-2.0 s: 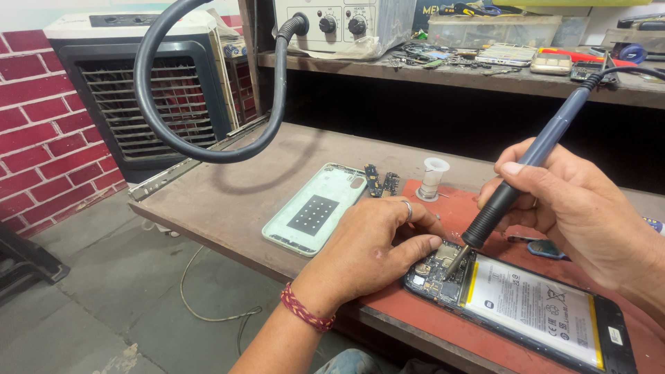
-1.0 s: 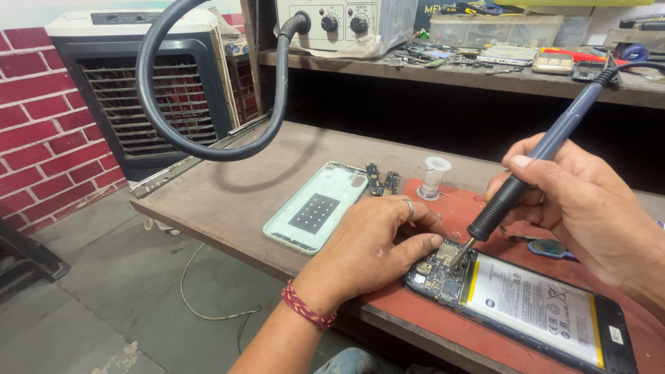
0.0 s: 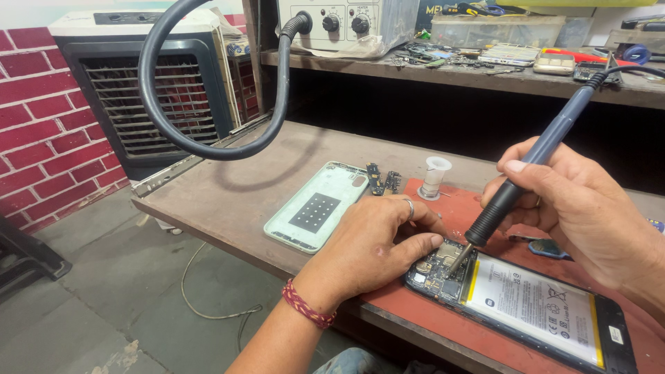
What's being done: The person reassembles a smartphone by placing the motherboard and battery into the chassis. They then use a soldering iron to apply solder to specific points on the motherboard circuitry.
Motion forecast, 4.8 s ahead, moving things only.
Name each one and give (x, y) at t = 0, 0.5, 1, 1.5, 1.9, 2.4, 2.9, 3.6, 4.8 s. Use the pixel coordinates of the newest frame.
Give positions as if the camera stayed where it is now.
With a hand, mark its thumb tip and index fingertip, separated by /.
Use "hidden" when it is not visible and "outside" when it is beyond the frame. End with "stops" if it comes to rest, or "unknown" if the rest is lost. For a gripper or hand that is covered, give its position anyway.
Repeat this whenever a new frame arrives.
blue and black soldering iron: (527, 165) (529, 164) (527, 165) (530, 163) (532, 162) (529, 163) (529, 163) (527, 161) (576, 136)
left hand: (436, 244)/(438, 229) (437, 244)/(438, 228) (437, 244)/(437, 230) (438, 243)/(438, 229) (440, 245)/(437, 230) (438, 245)/(438, 231) (439, 244)/(439, 231) (438, 240)/(434, 227) (429, 189)/(422, 135)
right hand: (515, 160)/(505, 172) (515, 160)/(506, 170) (516, 161)/(506, 171) (518, 159)/(508, 168) (519, 158)/(509, 169) (516, 158)/(508, 169) (516, 157)/(507, 169) (516, 157)/(507, 167) (566, 125)/(549, 143)

